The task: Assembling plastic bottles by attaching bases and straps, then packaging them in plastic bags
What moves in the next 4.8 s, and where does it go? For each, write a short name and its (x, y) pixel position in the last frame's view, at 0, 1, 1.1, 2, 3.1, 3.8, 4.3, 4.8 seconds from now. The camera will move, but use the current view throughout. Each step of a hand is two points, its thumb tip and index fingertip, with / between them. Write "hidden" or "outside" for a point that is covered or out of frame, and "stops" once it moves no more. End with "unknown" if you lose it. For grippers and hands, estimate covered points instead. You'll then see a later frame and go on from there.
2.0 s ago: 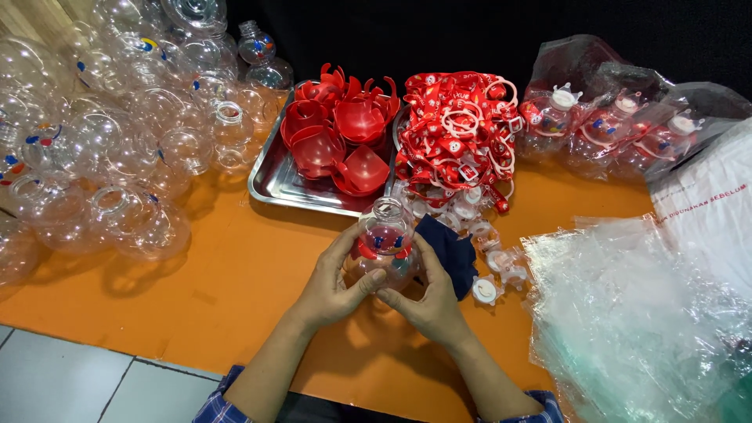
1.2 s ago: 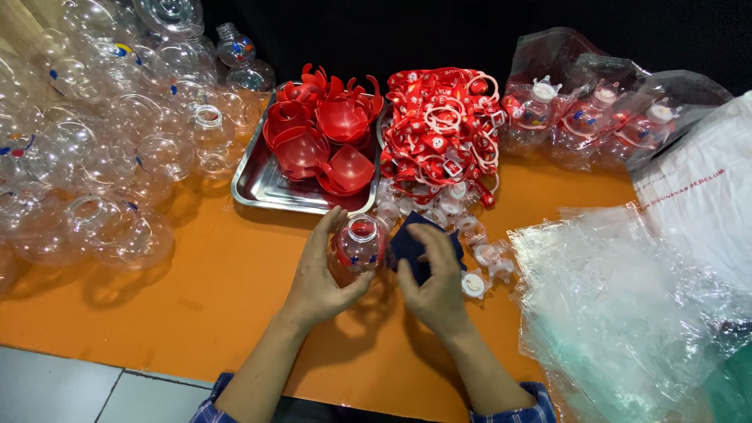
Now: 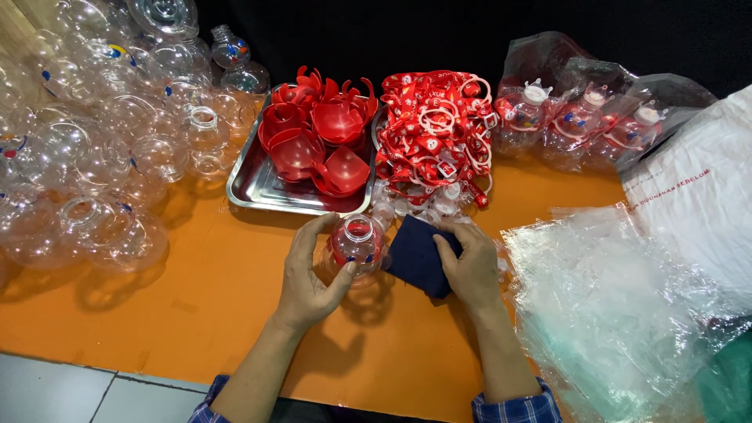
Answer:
navy blue cloth: (421, 255) (436, 273) (434, 272) (416, 302) (427, 305) (419, 292) stops
left hand: (353, 267)/(336, 216) (404, 296)/(421, 245) (405, 298)/(427, 251) (391, 244)/(408, 267) (413, 284)/(422, 278) (410, 323)/(412, 279) (397, 335)/(411, 284) (378, 178)/(390, 172)
right hand: (433, 235)/(435, 226) (446, 237)/(442, 220) (448, 236)/(441, 218) (424, 278)/(423, 255) (439, 298)/(424, 274) (427, 275)/(421, 247) (426, 269)/(415, 243) (454, 143)/(457, 148)

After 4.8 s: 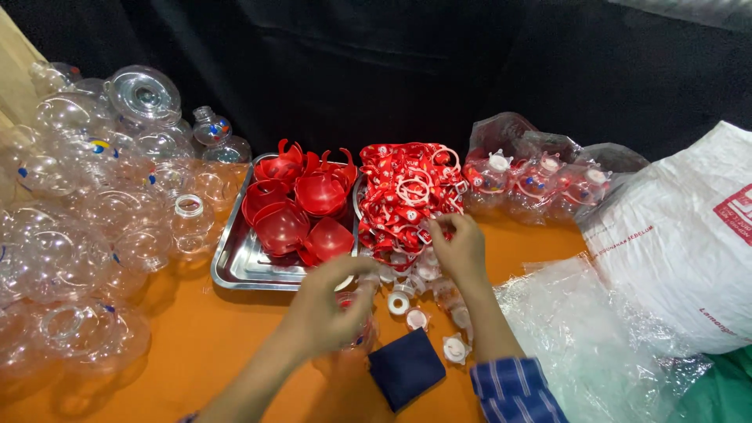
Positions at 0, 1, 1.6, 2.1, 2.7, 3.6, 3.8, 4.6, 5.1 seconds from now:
red lanyard with pale ring: (428, 240) (437, 252) (445, 337) (445, 361) (382, 325) (436, 377) (425, 391) (396, 355) (382, 368)
left hand: (369, 282)/(379, 274) (428, 246)/(430, 205) (448, 257)/(442, 271) (405, 311)/(420, 308) (258, 314)/(306, 273) (459, 373)/(508, 348) (411, 353)/(453, 329) (250, 348)/(260, 366) (265, 363)/(263, 374)
right hand: (432, 222)/(435, 224) (470, 226)/(462, 231) (488, 303)/(476, 310) (487, 320)/(477, 331) (524, 316)/(517, 335) (475, 403)/(445, 360) (491, 374)/(472, 382) (545, 325)/(536, 347) (506, 335)/(501, 349)

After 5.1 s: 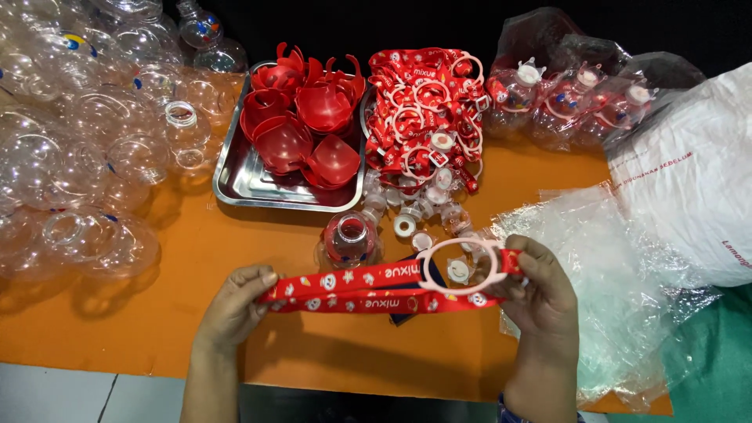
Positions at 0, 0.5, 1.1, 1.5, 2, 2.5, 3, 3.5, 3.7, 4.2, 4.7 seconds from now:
red lanyard with pale ring: (388, 286) (386, 314) (358, 294) (356, 299) (347, 299) (346, 296) (346, 301) stops
left hand: (273, 277)/(272, 288) (344, 298)/(350, 248) (346, 234)/(342, 252) (344, 242)/(333, 254) (341, 246)/(335, 250) (334, 233)/(335, 235) (324, 222)/(327, 229) (317, 223)/(318, 235) (316, 227)/(316, 236) (325, 235)/(324, 243) (325, 229)/(332, 242)
right hand: (520, 257)/(512, 271) (425, 276)/(413, 289) (428, 233)/(404, 254) (377, 254)/(374, 259) (368, 239)/(371, 246) (364, 233)/(369, 242) (362, 219)/(364, 231) (378, 225)/(378, 241) (377, 225)/(379, 241) (376, 229)/(379, 241) (380, 221)/(377, 237)

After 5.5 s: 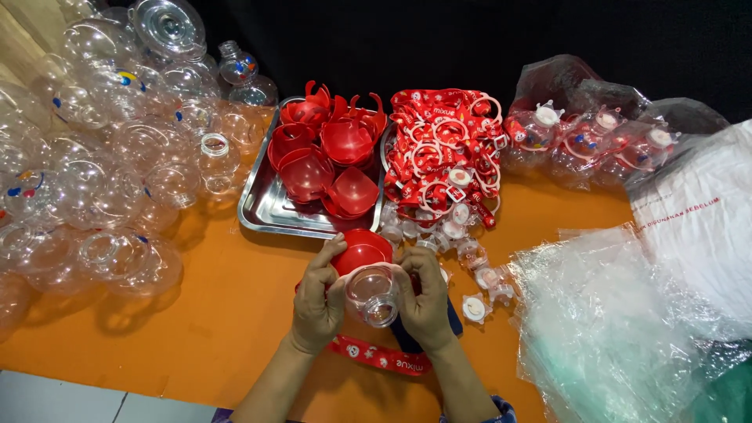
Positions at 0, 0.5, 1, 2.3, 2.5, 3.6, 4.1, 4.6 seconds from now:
clear snowman bottle with red cape: (368, 280) (365, 258) (362, 264) (374, 270) (378, 273) stops
left hand: (341, 282)/(344, 283) (341, 239)/(346, 240) (335, 243)/(344, 252) (339, 263)/(342, 250) (341, 283)/(349, 257) (382, 300)/(372, 248) stops
right hand: (398, 268)/(398, 274) (400, 252)/(396, 261) (346, 301)/(376, 243) (361, 307)/(383, 250) (364, 308)/(386, 251) (396, 289)/(401, 272) (408, 273)/(412, 276) (406, 278)/(406, 278)

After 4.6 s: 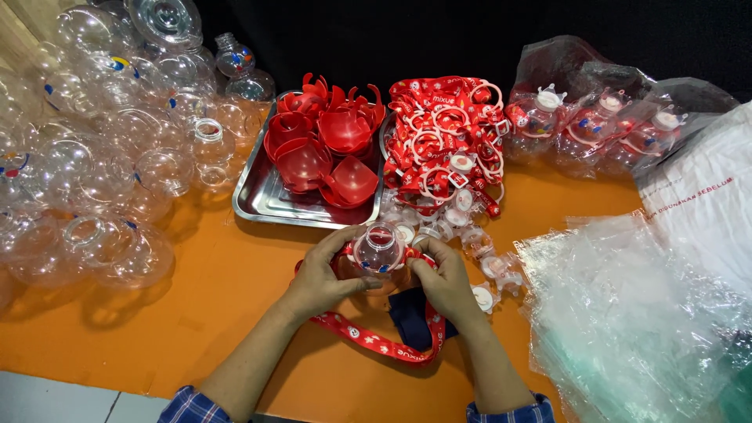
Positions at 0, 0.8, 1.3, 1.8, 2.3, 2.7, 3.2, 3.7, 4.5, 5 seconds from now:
clear snowman bottle with red cape: (377, 254) (374, 250) (374, 252) (373, 251) (372, 253) (371, 252) (362, 252) (365, 252) stops
red lanyard with pale ring: (375, 333) (371, 331) (375, 333) (374, 334) (364, 335) (360, 336) (350, 333) (351, 334) (356, 330) (358, 330)
white crown bottle cap: (482, 298) (482, 298) (482, 298) (482, 298) (475, 291) (446, 260) (368, 233) (369, 233) stops
left hand: (379, 286)/(369, 232) (387, 289)/(365, 223) (384, 289)/(360, 215) (397, 281)/(380, 212) (395, 277)/(378, 218) (391, 278)/(377, 217) (386, 276)/(373, 216) (383, 273)/(372, 218) (390, 273)/(377, 225) (391, 279)/(377, 220)
right hand: (407, 262)/(408, 262) (419, 249)/(406, 249) (435, 237)/(431, 240) (483, 314)/(481, 281) (466, 298)/(471, 288) (440, 269)/(444, 247) (359, 249)/(354, 230) (351, 256)/(365, 206) (362, 245)/(360, 204) (364, 248)/(362, 197)

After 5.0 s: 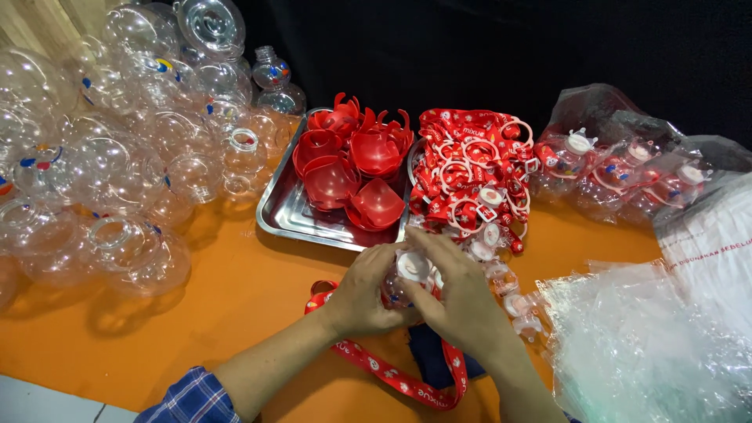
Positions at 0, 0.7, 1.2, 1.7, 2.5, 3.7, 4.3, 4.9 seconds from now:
clear snowman bottle with red cape: (405, 283) (405, 285) (401, 286) (404, 285) (392, 305) (409, 274) stops
red lanyard with pale ring: (389, 367) (388, 369) (387, 370) (393, 368) (380, 366) (376, 344) (394, 336) (400, 338)
white crown bottle cap: (412, 266) (412, 267) (410, 266) (409, 262) hidden hidden (401, 313) hidden
left hand: (426, 314)/(414, 251) (427, 314)/(412, 247) (416, 314)/(414, 248) (425, 319)/(407, 234) (357, 228)/(404, 265) (383, 254)/(391, 277) (351, 294)/(366, 282) (370, 306)/(375, 281)
right hand: (404, 281)/(406, 227) (401, 285)/(409, 225) (406, 282)/(417, 275) (421, 329)/(441, 240) (395, 335)/(397, 262) (447, 278)/(444, 267) (466, 305)/(456, 328) (481, 299)/(475, 305)

